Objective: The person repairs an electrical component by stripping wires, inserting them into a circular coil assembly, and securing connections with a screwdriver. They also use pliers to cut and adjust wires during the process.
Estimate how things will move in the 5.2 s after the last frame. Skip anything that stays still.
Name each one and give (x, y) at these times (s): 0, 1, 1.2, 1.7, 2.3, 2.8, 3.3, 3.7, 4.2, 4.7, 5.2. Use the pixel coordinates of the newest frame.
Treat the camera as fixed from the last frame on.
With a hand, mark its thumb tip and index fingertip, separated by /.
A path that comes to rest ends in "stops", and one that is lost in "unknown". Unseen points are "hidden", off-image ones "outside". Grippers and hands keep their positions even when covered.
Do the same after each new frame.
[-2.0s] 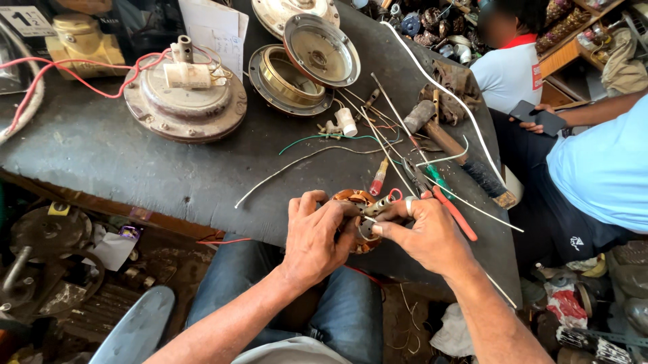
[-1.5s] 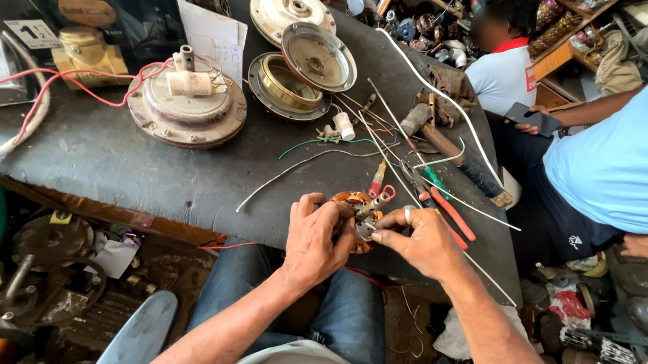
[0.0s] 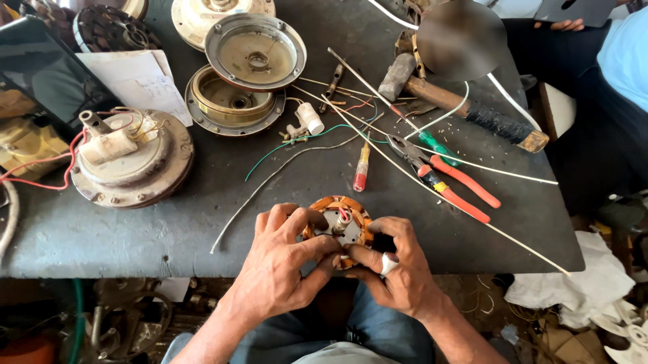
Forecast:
left hand: (332, 265)/(338, 246) (331, 281)/(342, 261) (331, 283)/(339, 263) (331, 279)/(338, 264) (329, 282)/(345, 273) (326, 278)/(337, 259) (329, 275)/(343, 250) (328, 276)/(343, 253) (315, 255)/(325, 241) (313, 244)/(317, 237) (311, 249)/(319, 238)
right hand: (354, 271)/(352, 249) (351, 274)/(363, 236) (352, 273)/(358, 239) (352, 272)/(360, 231) (360, 277)/(368, 250) (360, 278)/(354, 257) (352, 273)/(355, 253) (349, 275)/(356, 253) (345, 285)/(357, 255) (339, 255)/(345, 246) (345, 281)/(352, 257)

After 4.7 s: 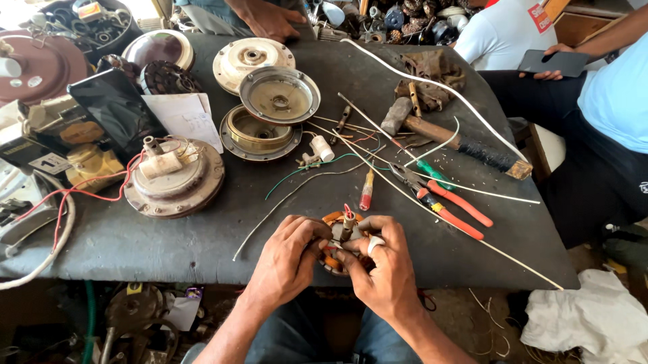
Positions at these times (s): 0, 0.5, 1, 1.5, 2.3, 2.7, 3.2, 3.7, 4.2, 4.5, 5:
red and yellow tester screwdriver: (368, 189) (368, 189) (368, 189) (368, 189) (368, 189) (368, 189) (368, 189) (368, 189) (371, 196) (420, 165) (402, 226)
left hand: (320, 243)/(324, 236) (319, 248)/(325, 238) (335, 268)/(343, 251) (346, 270)/(344, 251) (336, 274)/(343, 253) (332, 282)/(343, 260) (331, 284)/(340, 262) (336, 276)/(342, 264) (329, 279)/(339, 264) (336, 276)/(343, 259) (334, 276)/(344, 260)
right hand: (343, 255)/(348, 247) (348, 279)/(353, 256) (346, 279)/(352, 258) (347, 275)/(354, 256) (346, 279)/(354, 260) (356, 272)/(365, 246) (371, 238)/(367, 231) (434, 175)/(430, 170) (380, 191)/(366, 188) (414, 174)/(440, 130) (393, 239)/(422, 193)

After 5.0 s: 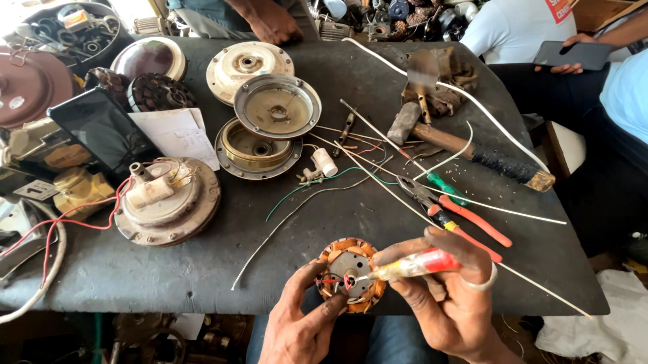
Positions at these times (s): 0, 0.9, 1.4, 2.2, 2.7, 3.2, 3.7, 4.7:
red and yellow tester screwdriver: (410, 266) (381, 299) (400, 278) (411, 258) (440, 257) hidden hidden (389, 248)
right hand: (400, 283)/(433, 234) (385, 316)/(376, 304) (391, 290)/(412, 258) (403, 273)/(441, 229) (431, 264)/(449, 240) (386, 273)/(393, 237) (365, 275)/(362, 232) (365, 284)/(365, 236)

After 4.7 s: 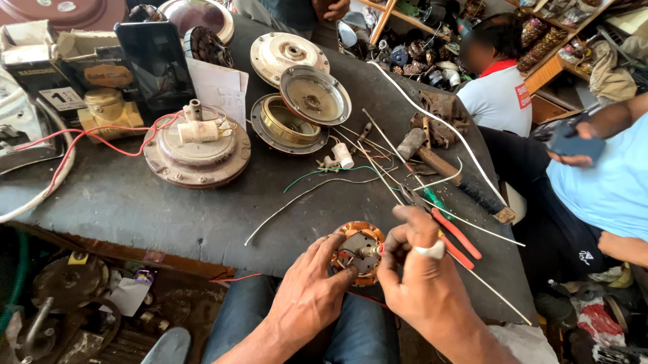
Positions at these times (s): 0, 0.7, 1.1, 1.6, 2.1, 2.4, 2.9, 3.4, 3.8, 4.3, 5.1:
left hand: (340, 287)/(354, 269) (338, 288)/(353, 271) (339, 287)/(353, 271) (340, 287)/(354, 270) (337, 287)/(352, 270) (342, 288)/(354, 272) (337, 285)/(354, 268) (339, 286)/(357, 268) (341, 282)/(356, 268) (345, 280)/(358, 265) (337, 254)/(348, 246)
right hand: (381, 254)/(402, 209) (395, 252)/(379, 214) (391, 257)/(417, 186) (384, 255)/(384, 206) (399, 246)/(404, 182) (385, 262)/(411, 205) (389, 254)/(392, 200) (388, 263)/(409, 216) (389, 250)/(393, 203) (368, 295)/(375, 265) (345, 289)/(353, 269)

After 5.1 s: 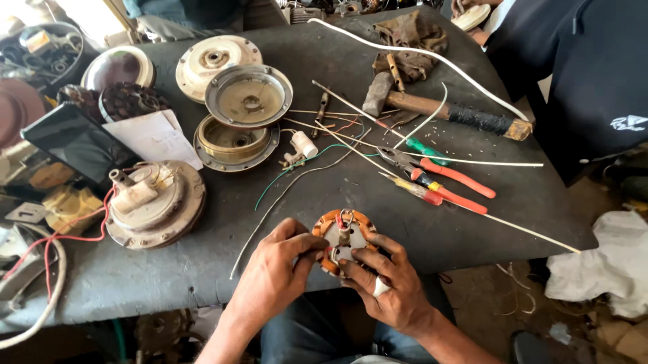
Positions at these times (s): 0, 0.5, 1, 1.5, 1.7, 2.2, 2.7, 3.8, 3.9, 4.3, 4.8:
copper coil stator with shaft: (344, 241) (344, 240) (345, 237) (349, 231) (350, 230) (349, 222) (331, 237) (339, 230) stops
red and yellow tester screwdriver: (416, 190) (416, 190) (410, 187) (407, 256) (365, 249) hidden hidden (371, 156) stops
left hand: (315, 256)/(325, 241) (328, 253)/(330, 242) (345, 287)/(333, 259) (350, 279)/(335, 256) (348, 278)/(332, 258) (344, 277)/(338, 271) (337, 272)/(324, 260) (354, 273)/(330, 249) (348, 267)/(333, 240) (336, 257)/(341, 244) (339, 256)/(340, 246)
right hand: (345, 282)/(341, 263) (344, 281)/(342, 264) (418, 199)/(428, 191) (417, 262)/(415, 252) (364, 256)/(356, 250) (329, 271)/(298, 261) (304, 267)/(294, 236) (352, 255)/(353, 249) (351, 251)/(359, 247) stops

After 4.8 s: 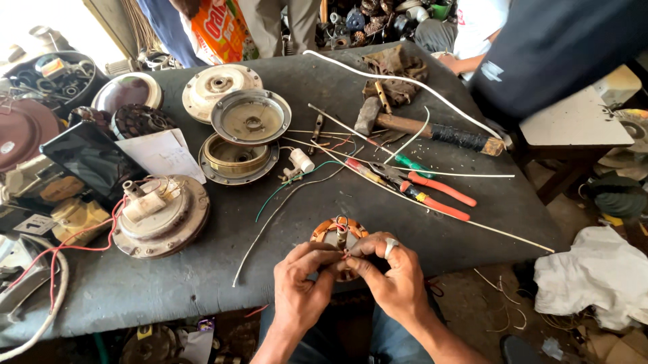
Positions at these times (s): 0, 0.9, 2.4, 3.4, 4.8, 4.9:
red-handled pliers: (417, 188) (417, 188) (417, 188) (431, 199) (299, 269) (300, 269)
short curved white wire sleeve: (415, 135) (415, 135) (415, 135) (399, 89) (247, 250) (248, 251)
left hand: (337, 264)/(338, 254) (349, 262)/(349, 250) (367, 275)/(354, 250) (387, 137)/(373, 128) (251, 254)/(234, 233) (250, 255)/(235, 236)
right hand: (351, 260)/(355, 256) (354, 252)/(357, 247) (361, 262)/(378, 258) (456, 183)/(456, 181) (303, 316)/(295, 273) (307, 315)/(300, 271)

